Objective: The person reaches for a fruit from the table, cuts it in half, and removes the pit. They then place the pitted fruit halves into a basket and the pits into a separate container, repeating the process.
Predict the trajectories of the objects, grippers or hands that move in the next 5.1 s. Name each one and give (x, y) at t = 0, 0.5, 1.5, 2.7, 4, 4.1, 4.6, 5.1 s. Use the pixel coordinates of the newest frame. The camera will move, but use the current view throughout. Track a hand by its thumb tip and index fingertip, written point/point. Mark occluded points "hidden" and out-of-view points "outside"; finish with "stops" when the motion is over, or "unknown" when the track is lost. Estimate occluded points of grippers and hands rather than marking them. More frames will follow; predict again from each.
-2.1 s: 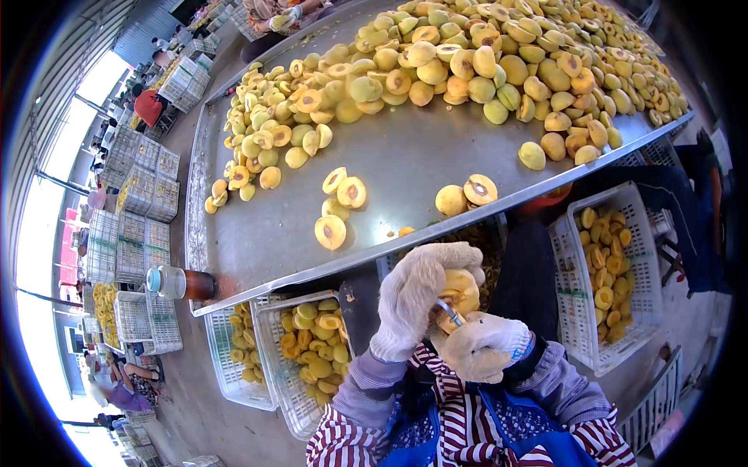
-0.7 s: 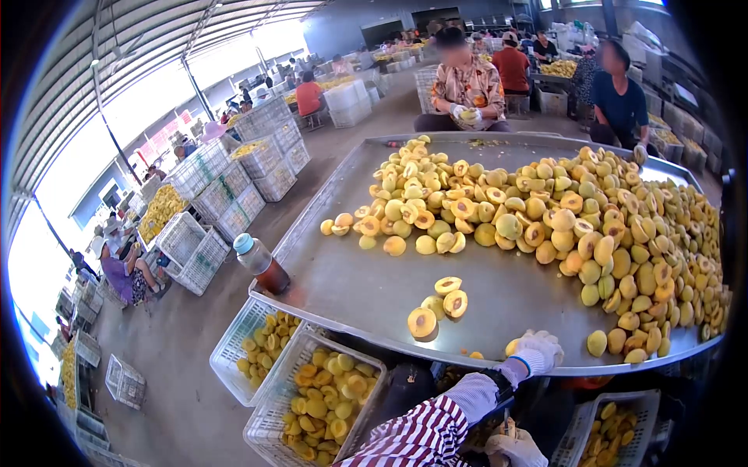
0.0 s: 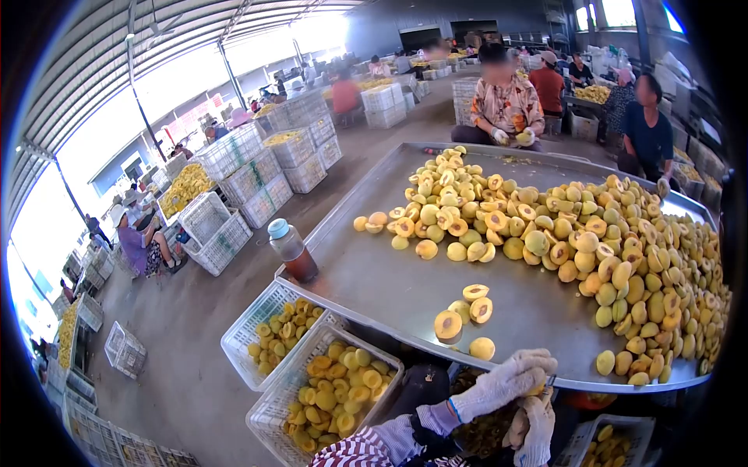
wooden-handled pitting knife: (546, 390) (532, 400) (494, 423) (533, 412) (514, 428) (515, 428) (513, 436) (517, 440)
yellow peach half: (534, 381) (488, 391) (501, 406) (502, 408) (521, 406) (523, 408) hidden hidden
left hand: (537, 380)/(548, 358) (492, 386)/(505, 372) (516, 387)/(522, 389) (516, 412)/(519, 385) (523, 403)/(528, 382) (528, 397)/(534, 385) (541, 419)/(553, 404) (543, 422)/(553, 407)
right hand: (530, 401)/(527, 402) (513, 410)/(509, 410) (477, 433)/(484, 427) (511, 417)/(526, 406) (495, 434)/(487, 439) (497, 434)/(491, 445) (502, 441)/(493, 453) (513, 448)/(499, 457)

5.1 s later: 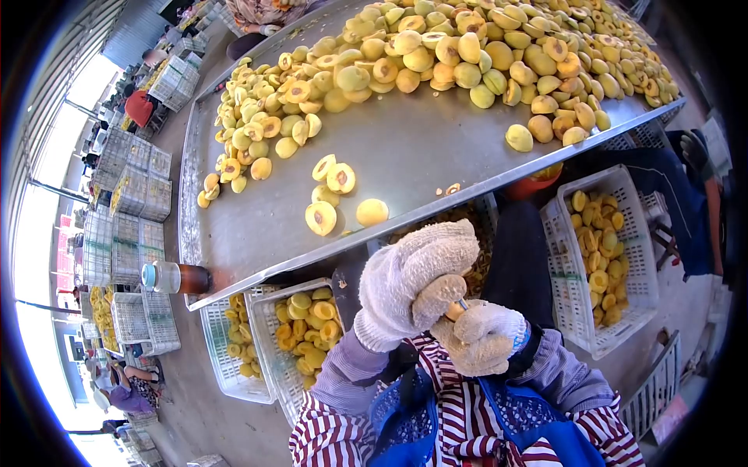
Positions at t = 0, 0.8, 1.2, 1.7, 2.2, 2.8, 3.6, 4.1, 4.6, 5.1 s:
wooden-handled pitting knife: (457, 308) (421, 299) (420, 292) (420, 272) (425, 270) (420, 281) (428, 284) (436, 285) (431, 278) (432, 285)
yellow peach half: hidden (409, 271) (295, 285) hidden hidden hidden hidden hidden hidden hidden
yellow peach half: (372, 212) (372, 212) (372, 212) (372, 200) (384, 237) (401, 247) (422, 253) (437, 261) (428, 251) (435, 256)
left hand: (463, 277)/(465, 246) (370, 225)/(427, 230) (292, 274)/(281, 266) (382, 204)/(370, 189) (361, 212)/(391, 202) (381, 247)/(392, 217) (408, 236)/(415, 226) (438, 236)/(439, 224) (424, 234)/(434, 220) (402, 220)/(446, 218)
right hand: (457, 323)/(451, 341) (418, 312)/(406, 330) (416, 319)/(428, 327) (405, 295)/(413, 297) (405, 289)/(414, 280) (401, 304)/(402, 296) (406, 310)/(417, 322) (426, 304)/(432, 323) (418, 295)/(426, 315) (424, 302)/(425, 318)

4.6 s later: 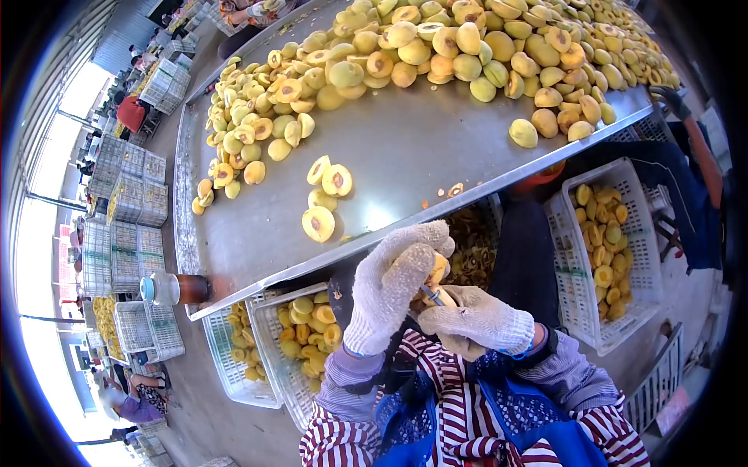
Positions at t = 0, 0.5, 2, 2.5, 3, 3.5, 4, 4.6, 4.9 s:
wooden-handled pitting knife: (438, 297) (439, 302) (433, 290) (437, 290) (419, 309) (416, 307) (432, 319) (439, 300) (399, 318)
yellow peach half: (318, 169) (318, 169) (332, 178) (391, 271) (354, 290) (386, 302) (412, 307) (319, 299) hidden
left hand: (431, 254)/(441, 236) (407, 244)/(454, 235) (312, 176)/(329, 161) (404, 269)/(379, 237) (330, 278)/(349, 246) (348, 292)/(376, 260) (408, 279)/(408, 265) (302, 278)/(308, 271) (340, 246)/(319, 225)
right hand: (424, 316)/(434, 334) (430, 321)/(432, 335) (423, 308)/(434, 313) (419, 305)/(431, 295) (403, 333)/(415, 319) (402, 330)/(420, 308) (418, 345)/(432, 353) (429, 324)/(446, 337) (403, 343)/(410, 348)

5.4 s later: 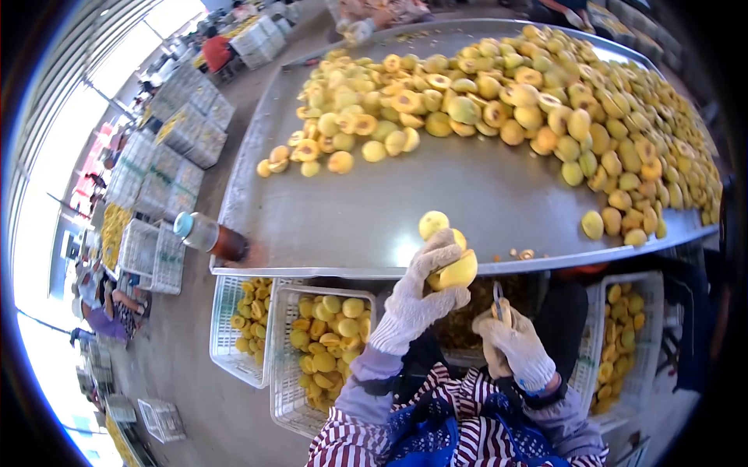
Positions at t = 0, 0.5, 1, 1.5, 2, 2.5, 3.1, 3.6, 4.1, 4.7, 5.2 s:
wooden-handled pitting knife: (500, 306) (521, 308) (489, 333) (501, 344) (512, 339) (515, 340) (512, 351) (503, 353) (491, 344) (508, 318) (506, 332)
yellow peach half: (456, 270) (475, 300) (480, 311) (502, 308) (519, 301) (500, 311) (535, 333) (513, 331) hidden hidden hidden
yellow peach half: (457, 239) (457, 239) (457, 239) (457, 239) (457, 239) (457, 239) (457, 239) (457, 239) (457, 239) (487, 271) (516, 307)
left hand: (465, 300)/(455, 253) (477, 300)/(475, 265) (472, 305)/(479, 268) (505, 310)/(501, 274) (523, 311)/(528, 281) (524, 309)/(515, 283) (541, 316)/(544, 300) (504, 301)/(524, 291) (394, 293)/(387, 280) (478, 243)/(483, 240) (524, 299)/(511, 286)
right hand: (483, 323)/(483, 327) (501, 314)/(497, 304) (473, 351)/(487, 334) (484, 358)/(475, 352) (492, 356)/(489, 358) (499, 358)/(496, 372) (509, 361)/(519, 378) (493, 376)/(493, 394) (481, 369)/(482, 375) (493, 331)/(485, 322) (489, 346)/(484, 342)

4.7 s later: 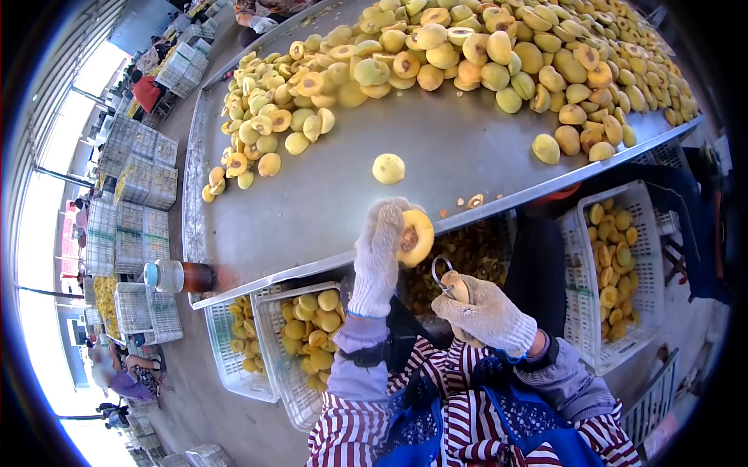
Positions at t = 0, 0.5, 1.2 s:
wooden-handled pitting knife: (452, 284) (454, 300) (458, 297)
yellow peach half: (414, 238) (449, 274) (429, 280)
left hand: (392, 211)/(404, 204) (452, 264)/(443, 249) (402, 268)/(420, 240)
right hand: (435, 304)/(430, 293) (435, 322)/(434, 315) (443, 316)/(447, 298)

